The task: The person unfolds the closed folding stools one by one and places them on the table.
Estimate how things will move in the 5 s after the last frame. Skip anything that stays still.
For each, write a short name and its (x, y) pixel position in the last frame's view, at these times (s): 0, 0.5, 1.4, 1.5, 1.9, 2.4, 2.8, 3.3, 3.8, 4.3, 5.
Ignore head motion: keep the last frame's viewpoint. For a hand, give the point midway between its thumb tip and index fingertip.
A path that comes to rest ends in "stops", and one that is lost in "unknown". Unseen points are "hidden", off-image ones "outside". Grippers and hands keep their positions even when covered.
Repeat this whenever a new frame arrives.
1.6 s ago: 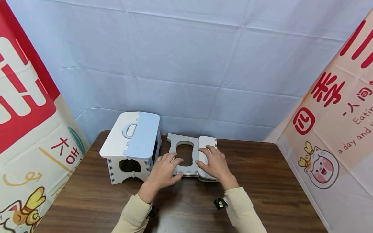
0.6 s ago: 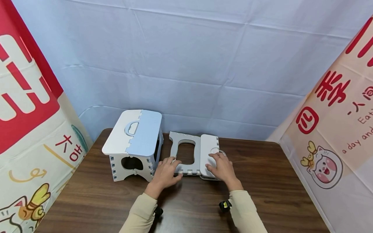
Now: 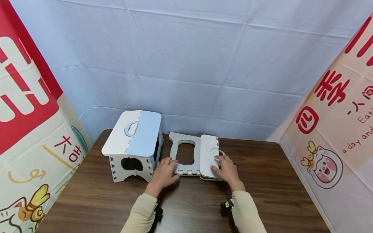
grey and white folding stool: (196, 155) (196, 155) (196, 156) (196, 155) (198, 157) (201, 157) (204, 157) (208, 157) (213, 156) (215, 155) (218, 154)
left hand: (183, 167) (183, 169) (182, 168) (182, 168) (183, 170) (187, 172) (191, 172) (194, 172) (200, 173) (202, 174) (203, 176)
right hand: (218, 161) (221, 162) (221, 168) (221, 168) (223, 169) (228, 168) (233, 167) (238, 164) (245, 163) (248, 162) (253, 159)

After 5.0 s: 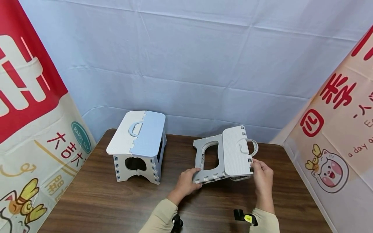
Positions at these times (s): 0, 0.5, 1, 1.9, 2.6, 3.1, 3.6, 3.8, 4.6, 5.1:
grey and white folding stool: (221, 155) (223, 154) (222, 154) (223, 152) (222, 150) (222, 149) (218, 148) stops
left hand: (206, 177) (205, 177) (205, 178) (210, 179) (213, 179) stops
right hand: (256, 161) (255, 157) (252, 153) (249, 149) (245, 145) (240, 143) (231, 140) stops

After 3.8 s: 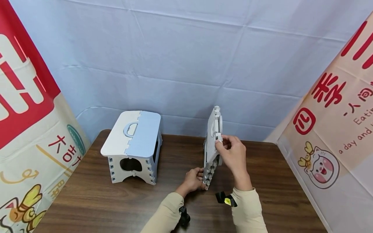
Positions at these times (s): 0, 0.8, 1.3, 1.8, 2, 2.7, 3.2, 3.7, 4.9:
left hand: (210, 179) (211, 178) (210, 178) (209, 174) (212, 171) stops
right hand: (223, 139) (224, 139) (224, 139) (225, 139) (225, 139) (223, 140) (224, 140) (227, 142) (221, 164)

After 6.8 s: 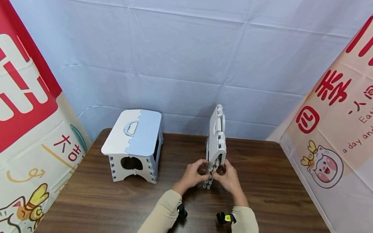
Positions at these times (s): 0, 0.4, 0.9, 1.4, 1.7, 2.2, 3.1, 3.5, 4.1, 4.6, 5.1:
left hand: (214, 169) (210, 169) (210, 169) (209, 169) (207, 169) (206, 169) (202, 168) (201, 168) (200, 167) stops
right hand: (219, 167) (219, 166) (225, 167) (228, 171) (229, 171) (231, 170) (232, 170) stops

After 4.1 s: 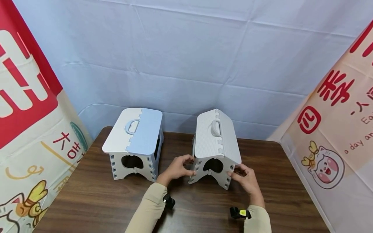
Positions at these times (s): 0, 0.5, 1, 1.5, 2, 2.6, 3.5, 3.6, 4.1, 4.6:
left hand: (200, 167) (200, 167) (200, 165) (200, 155) (206, 153) (214, 154) stops
right hand: (234, 169) (234, 169) (234, 168) (240, 163) (238, 157) (232, 151) (229, 148) (230, 148) (229, 150) (229, 152)

